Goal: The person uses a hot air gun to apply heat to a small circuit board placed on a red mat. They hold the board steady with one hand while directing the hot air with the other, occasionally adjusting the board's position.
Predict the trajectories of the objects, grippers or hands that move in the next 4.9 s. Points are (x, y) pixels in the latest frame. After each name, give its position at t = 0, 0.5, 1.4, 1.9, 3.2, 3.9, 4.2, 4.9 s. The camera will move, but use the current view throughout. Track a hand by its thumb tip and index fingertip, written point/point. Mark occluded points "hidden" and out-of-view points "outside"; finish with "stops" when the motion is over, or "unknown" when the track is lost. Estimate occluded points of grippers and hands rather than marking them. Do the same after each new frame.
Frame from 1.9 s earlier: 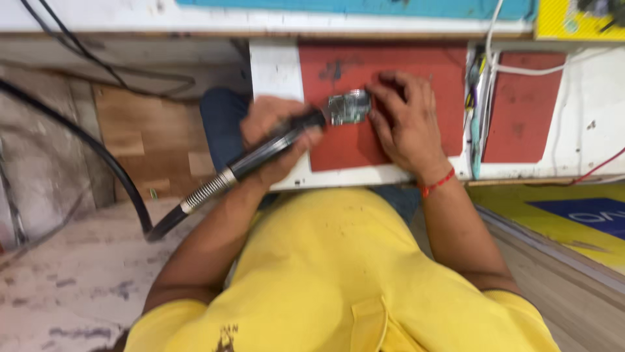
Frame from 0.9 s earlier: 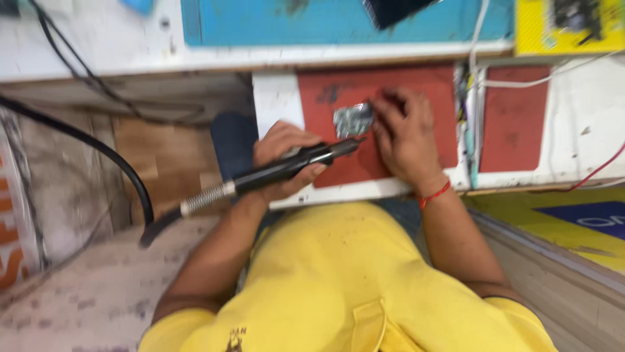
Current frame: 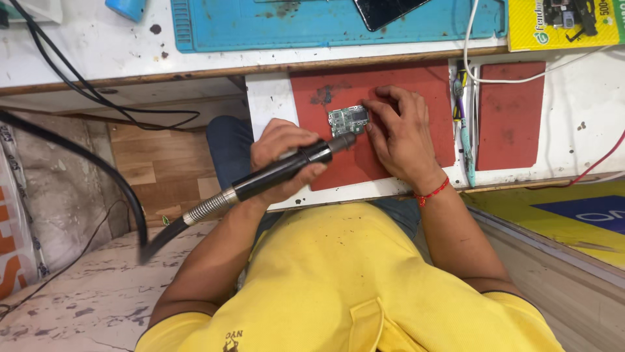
black hot air gun: (273, 174) (260, 163) (265, 164) (265, 167) (273, 171) (268, 169) stops
left hand: (324, 166)/(314, 140) (304, 140)/(291, 124) (313, 142)/(300, 122) (321, 153)/(307, 132) (324, 159)/(311, 134) (322, 149)/(306, 126) (323, 154)/(309, 134) (319, 159)/(309, 138)

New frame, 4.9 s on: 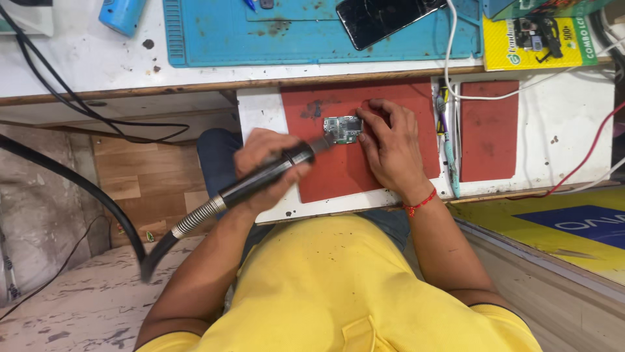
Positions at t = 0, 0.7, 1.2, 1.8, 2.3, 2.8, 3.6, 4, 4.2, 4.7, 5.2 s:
black hot air gun: (256, 181) (257, 182) (244, 176) (254, 178) (267, 183) (263, 184) (257, 175) (262, 182) stops
left hand: (309, 172)/(299, 151) (312, 171)/(300, 147) (293, 161)/(288, 147) (309, 172)/(300, 148) (321, 183)/(309, 154) (313, 167)/(296, 144) (305, 159)/(291, 140) (311, 170)/(299, 148) (314, 180)/(302, 154) (310, 175)/(300, 150) (313, 173)/(298, 145)
right hand: (361, 137)/(359, 112) (362, 136)/(358, 112) (363, 136)/(360, 112) (358, 145)/(353, 122) (358, 147)/(352, 123) (357, 142)/(357, 119) (360, 137)/(360, 115) (353, 144)/(352, 120) stops

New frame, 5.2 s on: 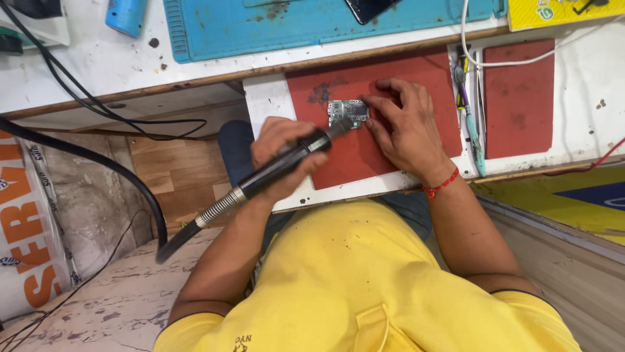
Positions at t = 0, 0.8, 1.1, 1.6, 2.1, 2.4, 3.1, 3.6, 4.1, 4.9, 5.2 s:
left hand: (327, 160)/(310, 131) (313, 143)/(298, 123) (325, 161)/(314, 135) (336, 179)/(326, 148) (331, 163)/(317, 136) (322, 147)/(306, 126) (313, 143)/(298, 124) (309, 138)/(293, 120) (317, 140)/(301, 122) (331, 169)/(319, 139) (319, 140)/(298, 118)
right hand: (369, 123)/(366, 97) (375, 117)/(371, 93) (375, 117)/(371, 93) (369, 128)/(362, 109) (370, 123)/(368, 100) (372, 122)/(371, 99) (378, 115)/(378, 92) (378, 116)/(381, 84) (378, 112)/(376, 88) (373, 121)/(369, 98) (371, 126)/(365, 100)

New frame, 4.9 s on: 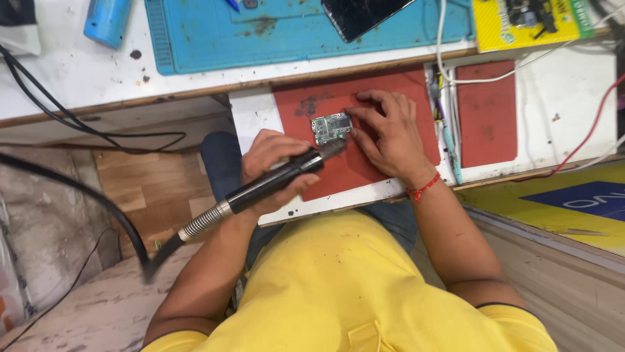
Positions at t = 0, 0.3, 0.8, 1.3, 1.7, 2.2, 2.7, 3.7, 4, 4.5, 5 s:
black hot air gun: (264, 186) (258, 178) (253, 176) (260, 180) (250, 174) (255, 175) (256, 177) (265, 185) (264, 184) (248, 174) (256, 177)
small green circuit board: (331, 128) (333, 132) (335, 124) (335, 128) (344, 117) (335, 131) (339, 123) stops
left hand: (317, 180)/(305, 151) (304, 152)/(283, 131) (301, 152)/(284, 132) (316, 169)/(300, 146) (295, 148)/(279, 131) (304, 156)/(289, 135) (305, 156)/(294, 141) (318, 172)/(304, 149) (317, 173)/(305, 150) (290, 143)/(273, 128) (309, 159)/(298, 145)
right hand: (355, 133)/(350, 111) (353, 138)/(347, 113) (354, 131)/(352, 107) (355, 135)/(351, 109) (365, 123)/(360, 101) (355, 136)/(350, 114) (358, 129)/(354, 106) stops

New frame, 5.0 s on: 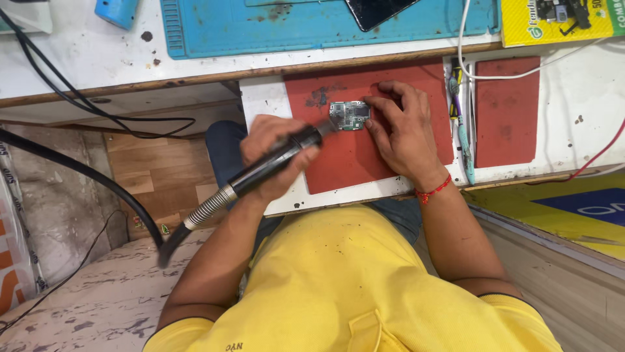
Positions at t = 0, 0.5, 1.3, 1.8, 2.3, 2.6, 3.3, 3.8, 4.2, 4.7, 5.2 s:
small green circuit board: (350, 115) (352, 113) (352, 113) (345, 122) (344, 121) (347, 115) (349, 112) (348, 112) (349, 112) (341, 126) (342, 124)
left hand: (318, 151)/(307, 136) (322, 164)/(312, 139) (326, 166)/(314, 138) (324, 155)/(311, 132) (316, 147)/(304, 129) (325, 163)/(311, 138) (318, 164)/(307, 139) (316, 160)/(305, 137) (314, 152)/(305, 137) (323, 166)/(312, 137) (322, 164)/(312, 138)
right hand: (368, 122)/(367, 100) (372, 119)/(370, 95) (372, 118)/(369, 94) (367, 127)/(362, 103) (366, 123)/(361, 102) (369, 119)/(367, 98) (368, 119)/(366, 94) (368, 119)/(367, 95) (368, 119)/(367, 94) (360, 130)/(357, 107) (362, 131)/(358, 106)

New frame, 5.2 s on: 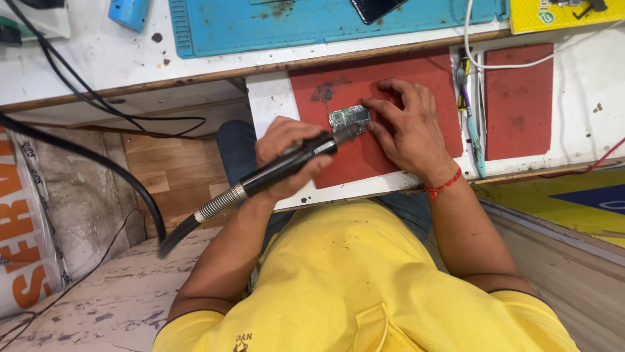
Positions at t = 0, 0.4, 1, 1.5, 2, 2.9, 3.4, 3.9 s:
black hot air gun: (277, 169) (277, 169) (267, 159) (266, 159) (274, 162) (276, 159) (276, 161) (271, 161)
small green circuit board: (350, 120) (354, 112) (360, 108) (360, 107) (351, 119) stops
left hand: (329, 160)/(319, 134) (332, 163)/(319, 134) (312, 135)/(297, 116) (313, 136)/(297, 117) (326, 148)/(312, 127) (323, 140)/(309, 121) (328, 146)/(313, 123) (322, 142)/(306, 121)
right hand: (370, 126)/(365, 102) (374, 118)/(373, 94) (380, 114)/(379, 91) (380, 113)/(377, 89) (371, 126)/(369, 103) (370, 126)/(366, 102) (373, 122)/(371, 95) (374, 122)/(369, 98)

